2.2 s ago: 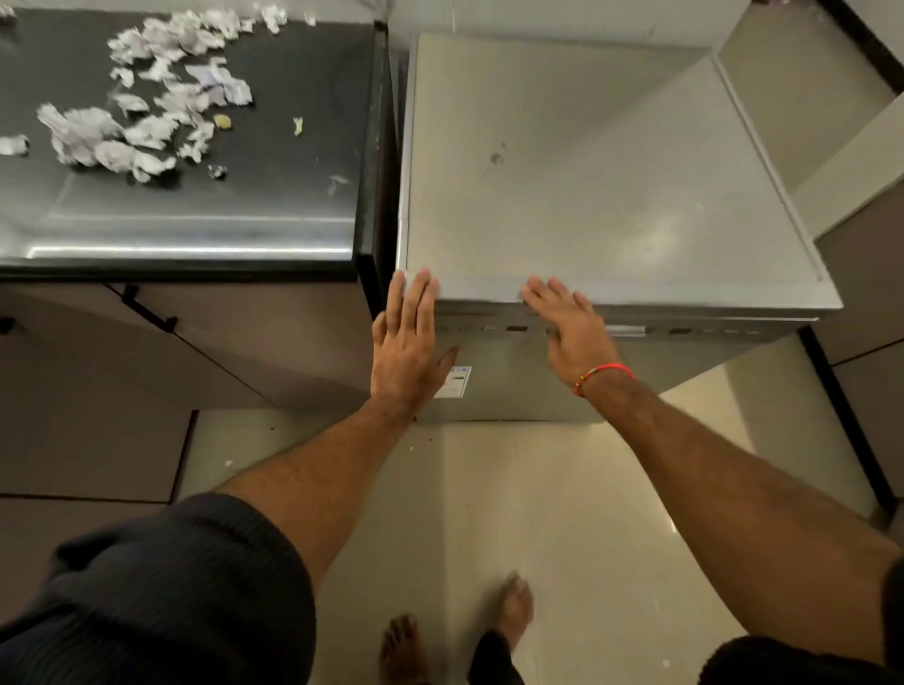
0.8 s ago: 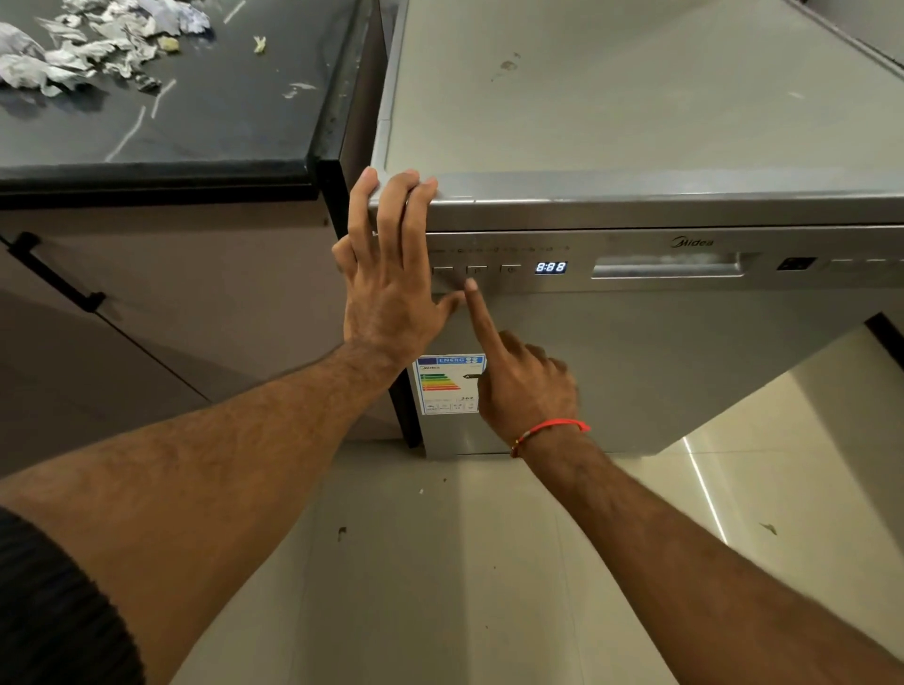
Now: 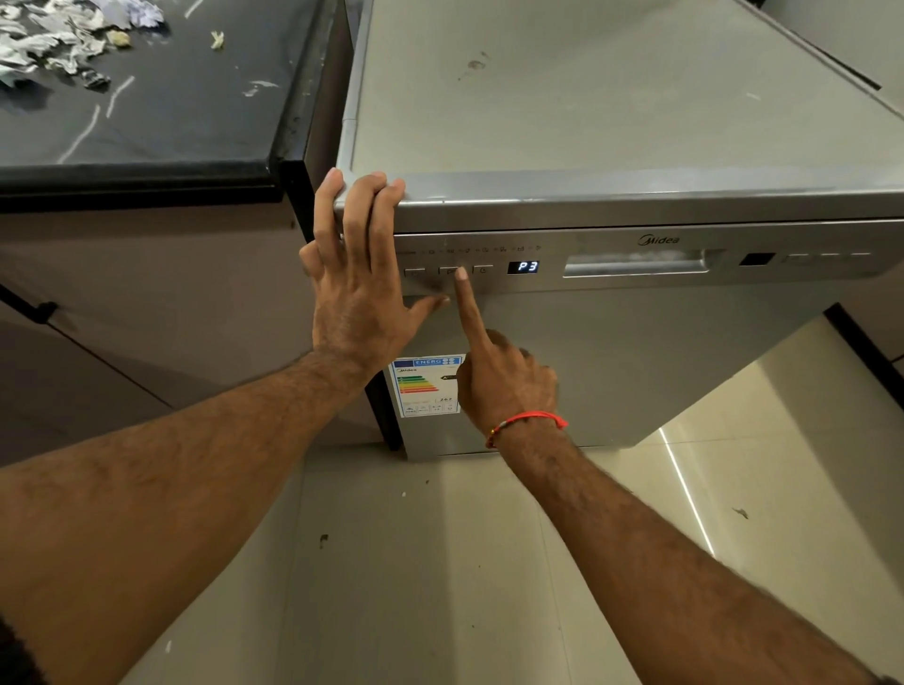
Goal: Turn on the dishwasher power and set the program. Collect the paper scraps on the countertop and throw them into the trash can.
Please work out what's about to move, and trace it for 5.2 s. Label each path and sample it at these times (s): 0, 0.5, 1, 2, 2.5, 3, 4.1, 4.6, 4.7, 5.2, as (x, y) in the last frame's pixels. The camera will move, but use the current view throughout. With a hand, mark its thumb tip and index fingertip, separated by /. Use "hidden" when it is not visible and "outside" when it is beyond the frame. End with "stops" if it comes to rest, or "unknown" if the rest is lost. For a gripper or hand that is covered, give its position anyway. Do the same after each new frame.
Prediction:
left hand: (456, 284)/(386, 189) (453, 280)/(385, 187) (465, 289)/(402, 189) (728, 309)/(771, 186) (466, 283)/(352, 229) (430, 304)/(337, 240) (328, 309)/(359, 177) (131, 159)/(143, 20) (47, 127)/outside outside
right hand: (459, 376)/(470, 276) (452, 376)/(462, 276) (575, 372)/(566, 331) (763, 343)/(787, 306) (699, 328)/(671, 290) (633, 284)/(604, 190) (621, 236)/(586, 208) (412, 143)/(393, 116) (270, 107)/(254, 59) (60, 59)/(35, 4)

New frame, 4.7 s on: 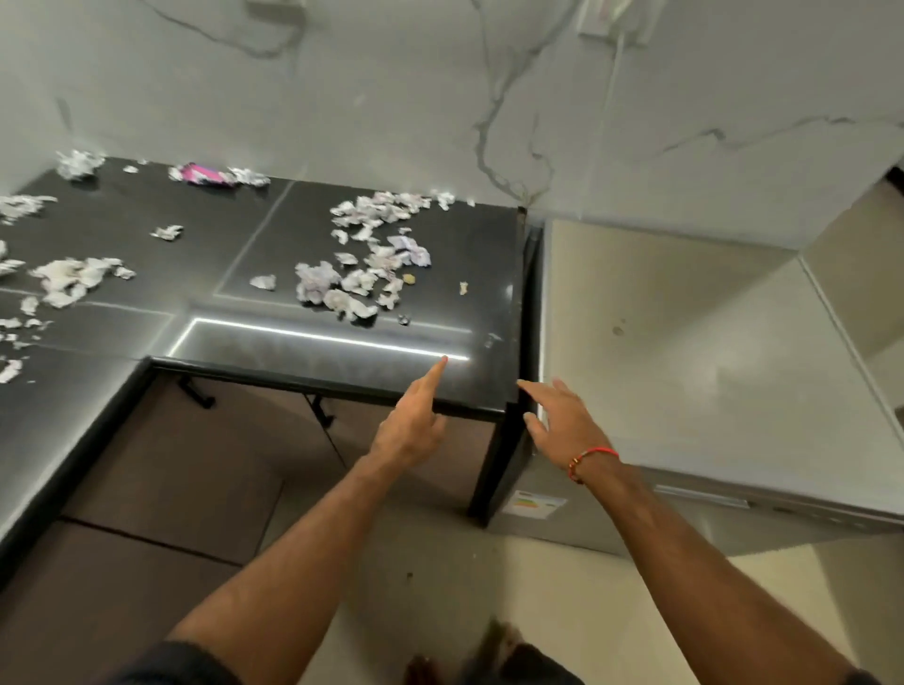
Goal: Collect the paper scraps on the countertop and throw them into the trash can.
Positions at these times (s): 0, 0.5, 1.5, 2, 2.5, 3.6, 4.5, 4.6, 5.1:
bunch of white paper scraps: (364, 264) (364, 264) (349, 256) (343, 267) (337, 267) (281, 263) (277, 260) (269, 266) (252, 277)
left hand: (439, 420)/(448, 355) (375, 347)/(365, 294) (237, 274)/(236, 250) (296, 302)/(303, 272) (315, 297)/(313, 267) (298, 263)/(284, 234) (346, 222)/(345, 209) (351, 236)/(349, 219) (314, 256)/(320, 245)
right hand: (528, 416)/(519, 380) (418, 348)/(408, 312) (351, 275)/(354, 256) (335, 276)/(335, 260) (348, 281)/(362, 259) (316, 249)/(314, 239) (361, 223)/(362, 209) (405, 212)/(408, 200) (364, 219)/(370, 213)

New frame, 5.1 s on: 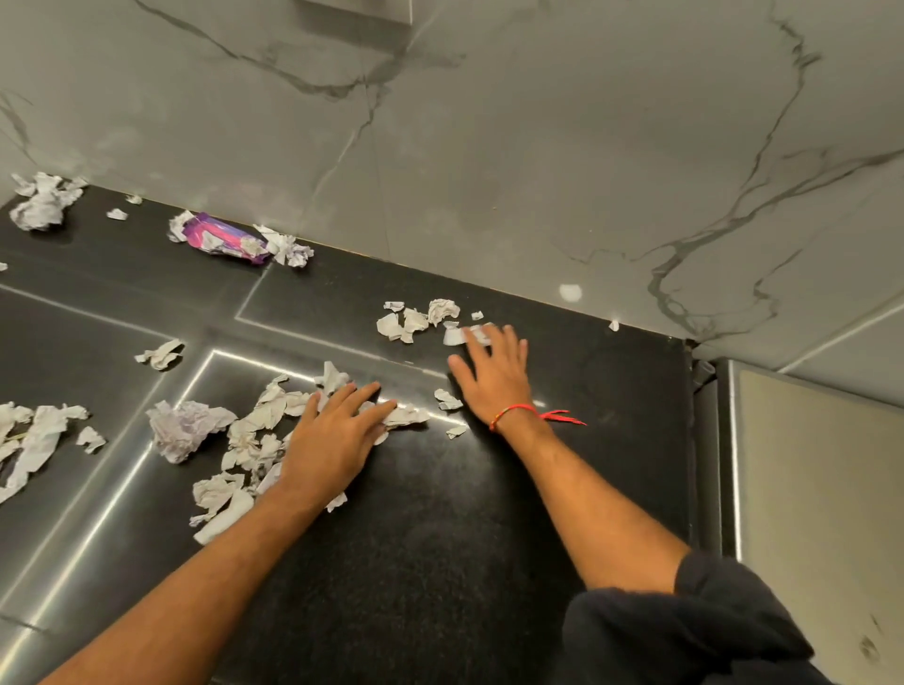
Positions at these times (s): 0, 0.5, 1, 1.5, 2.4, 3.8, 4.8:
bunch of white paper scraps: (282, 438) (318, 424) (303, 428) (272, 453) (239, 429) (200, 467) (219, 483)
pink and purple wrapper: (223, 237) (223, 237) (223, 237) (223, 237) (223, 237) (223, 237) (183, 350)
left hand: (378, 430)/(388, 400) (474, 359)/(461, 302) (407, 411)/(414, 372) (238, 501)/(243, 454) (69, 557)/(48, 502) (170, 420)/(168, 388) (129, 355)/(140, 338)
right hand: (457, 361)/(464, 338) (563, 345)/(597, 324) (420, 389)/(437, 353) (346, 460)/(362, 413) (133, 564)/(128, 503) (245, 335)/(249, 304) (182, 321)/(187, 317)

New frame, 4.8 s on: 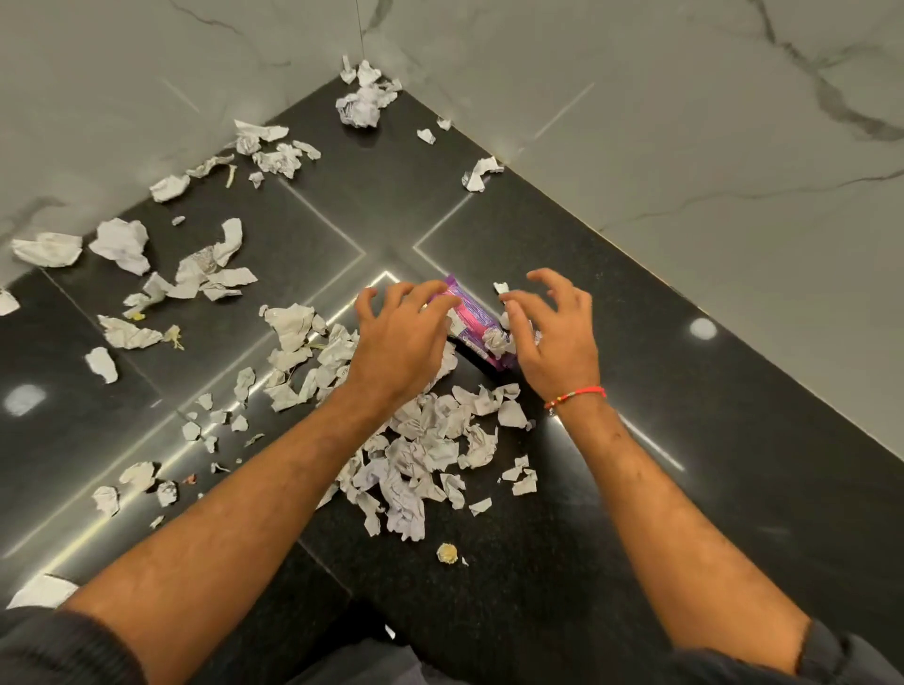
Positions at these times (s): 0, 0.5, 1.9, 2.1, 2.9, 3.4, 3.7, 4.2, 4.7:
bunch of white paper scraps: (403, 431) (403, 431) (403, 431) (403, 431) (403, 431) (403, 431) (403, 431) (403, 431) (418, 398)
pink and purple wrapper: (476, 322) (461, 316) stops
left hand: (445, 317)/(453, 299) (485, 207)/(483, 174) (330, 199)/(317, 177) (333, 215)/(301, 165) (338, 216)/(303, 170) (339, 202)/(303, 164) (287, 158)/(261, 123) (324, 199)/(314, 165) (259, 291)/(281, 277)
right hand: (511, 306)/(504, 296) (472, 325)/(475, 292) (350, 140)/(358, 96) (338, 109)/(352, 66) (278, 157)/(279, 158) (379, 138)/(396, 123) (341, 135)/(350, 103) (326, 193)/(316, 156) (276, 279)/(278, 261)

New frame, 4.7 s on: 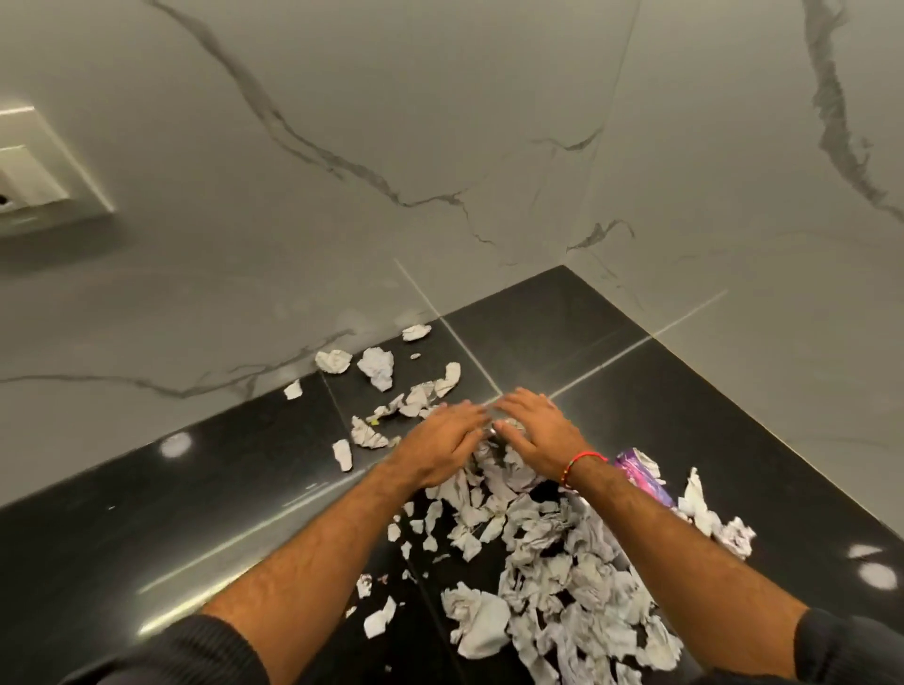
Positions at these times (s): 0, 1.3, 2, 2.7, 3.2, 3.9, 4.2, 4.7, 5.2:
bunch of white paper scraps: (551, 558) (491, 552) (464, 529) (535, 588) (523, 598) (529, 565) (522, 569) (522, 569) (524, 558)
left hand: (481, 429)/(492, 419) (361, 447)/(358, 426) (347, 440)/(329, 413) (312, 622)/(298, 576) (403, 661)/(377, 586) (459, 647)/(430, 578) outside/(440, 673) outside/(479, 684) (371, 581)/(366, 548)
right hand: (497, 423)/(491, 405) (415, 407)/(419, 397) (395, 400)/(400, 371) (435, 611)/(431, 560) (493, 665)/(477, 610) outside/(623, 648) outside outside outside

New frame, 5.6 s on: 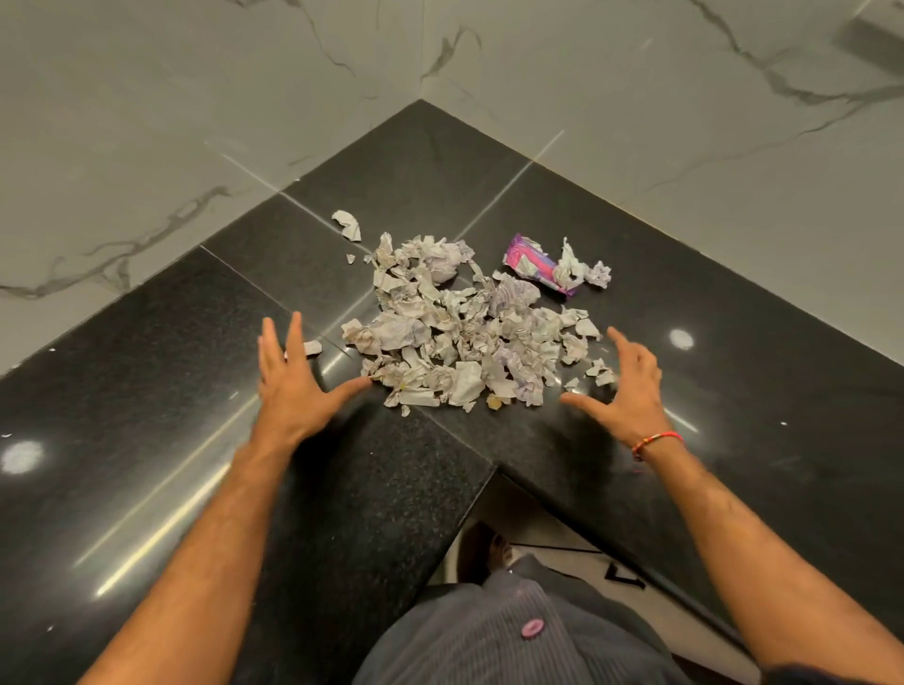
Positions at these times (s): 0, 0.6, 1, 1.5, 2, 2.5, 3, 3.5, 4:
bunch of white paper scraps: (466, 332) (455, 329) (455, 331) (458, 318) (455, 298) (420, 325) (280, 448) outside outside
left hand: (370, 381)/(299, 317) (470, 418)/(421, 311) (476, 402)/(441, 300) (461, 313)/(440, 281) (442, 281)/(430, 254) (396, 319)/(382, 285) (255, 478)/(227, 437) outside outside
right hand: (560, 399)/(605, 334) (466, 405)/(493, 310) (463, 388)/(467, 297) (456, 296)/(450, 279) (449, 275)/(440, 258) (406, 312)/(394, 296) (262, 461)/(238, 440) outside outside

